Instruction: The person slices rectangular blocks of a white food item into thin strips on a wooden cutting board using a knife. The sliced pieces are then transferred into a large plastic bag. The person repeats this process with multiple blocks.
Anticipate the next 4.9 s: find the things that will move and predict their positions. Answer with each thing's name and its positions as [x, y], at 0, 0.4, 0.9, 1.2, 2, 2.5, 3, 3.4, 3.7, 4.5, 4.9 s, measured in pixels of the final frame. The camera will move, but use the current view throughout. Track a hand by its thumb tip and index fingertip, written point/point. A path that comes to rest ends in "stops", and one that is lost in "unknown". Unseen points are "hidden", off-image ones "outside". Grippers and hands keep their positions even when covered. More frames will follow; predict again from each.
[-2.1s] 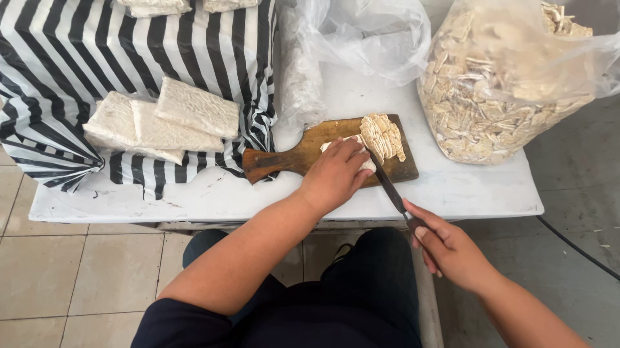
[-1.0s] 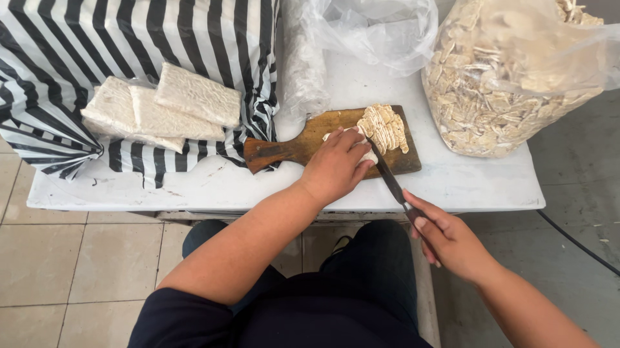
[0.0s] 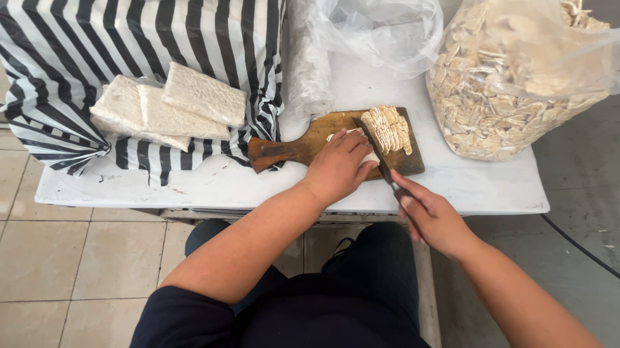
dark-bladed kitchen knife: [388, 176] [404, 183] [396, 182] [395, 185] [394, 180] [398, 190] [398, 187] [391, 187] [397, 184] [387, 180] [397, 184]
right hand: [405, 202]/[392, 173] [422, 210]/[411, 182] [416, 213]/[404, 184] [413, 211]/[400, 184] [414, 209]/[401, 181] [419, 220]/[407, 193] [420, 218]/[406, 188] [409, 213]/[397, 187] [416, 213]/[404, 185] [407, 208]/[394, 180] [420, 215]/[406, 187]

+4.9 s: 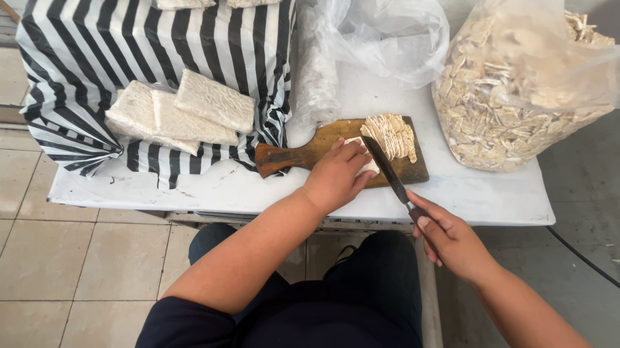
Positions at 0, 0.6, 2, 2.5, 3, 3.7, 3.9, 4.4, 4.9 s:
dark-bladed kitchen knife: [400, 191] [386, 183] [399, 205] [398, 191] [386, 189] [396, 194] [395, 191] [397, 185] [400, 190]
left hand: [372, 174]/[370, 158] [372, 174]/[369, 159] [369, 175]/[368, 158] [368, 174]/[367, 158] [368, 175]/[366, 158] [364, 187]/[361, 162] [367, 180]/[365, 153] [367, 176]/[362, 151] [366, 173]/[362, 151]
right hand: [422, 222]/[409, 194] [402, 210]/[389, 182] [419, 233]/[405, 205] [420, 224]/[407, 194] [406, 217]/[393, 189] [414, 217]/[400, 190] [413, 214]/[399, 186] [411, 203]/[399, 179] [418, 216]/[405, 186]

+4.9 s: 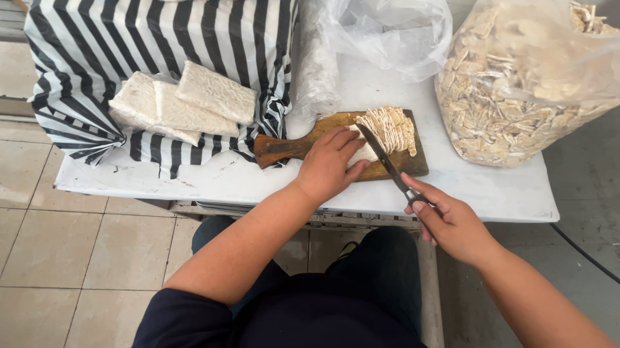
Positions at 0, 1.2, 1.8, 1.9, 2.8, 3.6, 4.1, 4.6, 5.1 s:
dark-bladed kitchen knife: [399, 181] [407, 201] [396, 180] [391, 175] [412, 192] [381, 172] [391, 187] [393, 183] [384, 170]
right hand: [416, 207]/[405, 178] [426, 224]/[412, 198] [413, 204]/[400, 176] [407, 198]/[394, 170] [430, 215]/[417, 187] [395, 191]/[382, 166] [409, 208]/[397, 182] [411, 207]/[398, 180] [408, 201]/[397, 178]

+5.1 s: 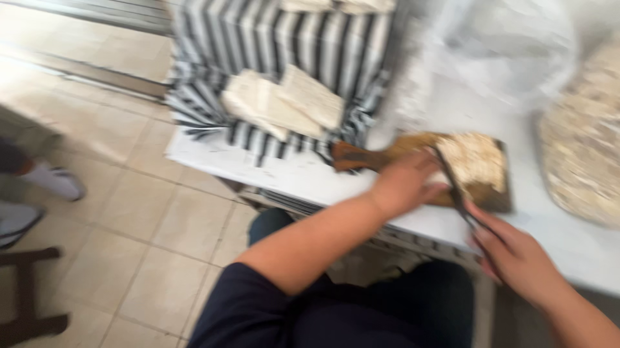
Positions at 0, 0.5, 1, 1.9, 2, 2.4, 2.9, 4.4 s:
dark-bladed kitchen knife: [458, 198] [458, 197] [463, 204] [476, 240] [486, 246] [468, 215] [451, 199] [457, 211]
left hand: [444, 186]/[442, 161] [437, 189]/[438, 168] [434, 186]/[433, 165] stops
right hand: [481, 236]/[471, 209] [453, 213]/[442, 189] [478, 233]/[470, 203] [495, 271]/[480, 238] [509, 275]/[492, 243] [485, 245]/[474, 212] [462, 221]/[453, 194] [469, 232]/[457, 205]

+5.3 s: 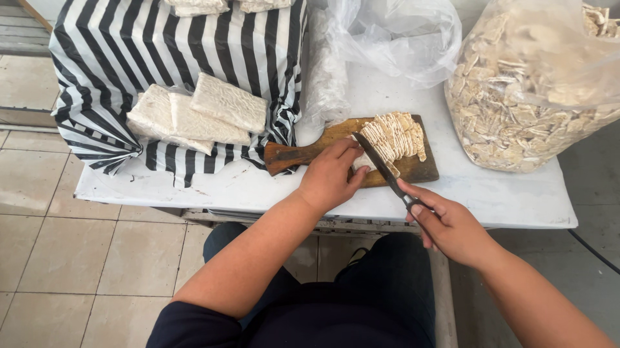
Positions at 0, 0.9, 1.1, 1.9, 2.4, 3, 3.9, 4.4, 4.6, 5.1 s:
dark-bladed kitchen knife: [396, 187] [424, 208] [404, 191] [392, 191] [423, 206] [389, 183] [396, 188] [394, 186] [393, 189] [391, 194]
right hand: [413, 210]/[399, 182] [445, 233]/[429, 204] [424, 216]/[410, 187] [407, 213]/[393, 188] [446, 235]/[430, 203] [407, 203]/[392, 178] [412, 206]/[399, 181] [411, 209]/[398, 181] [410, 211]/[396, 183] [406, 212]/[391, 188]

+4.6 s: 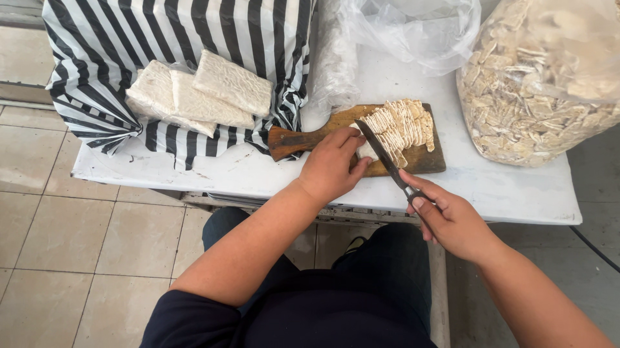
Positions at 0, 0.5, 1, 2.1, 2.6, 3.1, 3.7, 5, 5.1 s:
dark-bladed kitchen knife: [399, 179] [396, 184] [422, 197] [406, 198] [404, 186] [384, 169] [427, 205] [402, 195] [415, 206]
right hand: [415, 203]/[402, 173] [410, 203]/[396, 178] [441, 223]/[428, 194] [427, 226]/[413, 199] [422, 212]/[409, 182] [401, 191]/[387, 166] [451, 233]/[434, 202] [421, 220]/[405, 194] [436, 233]/[419, 204]

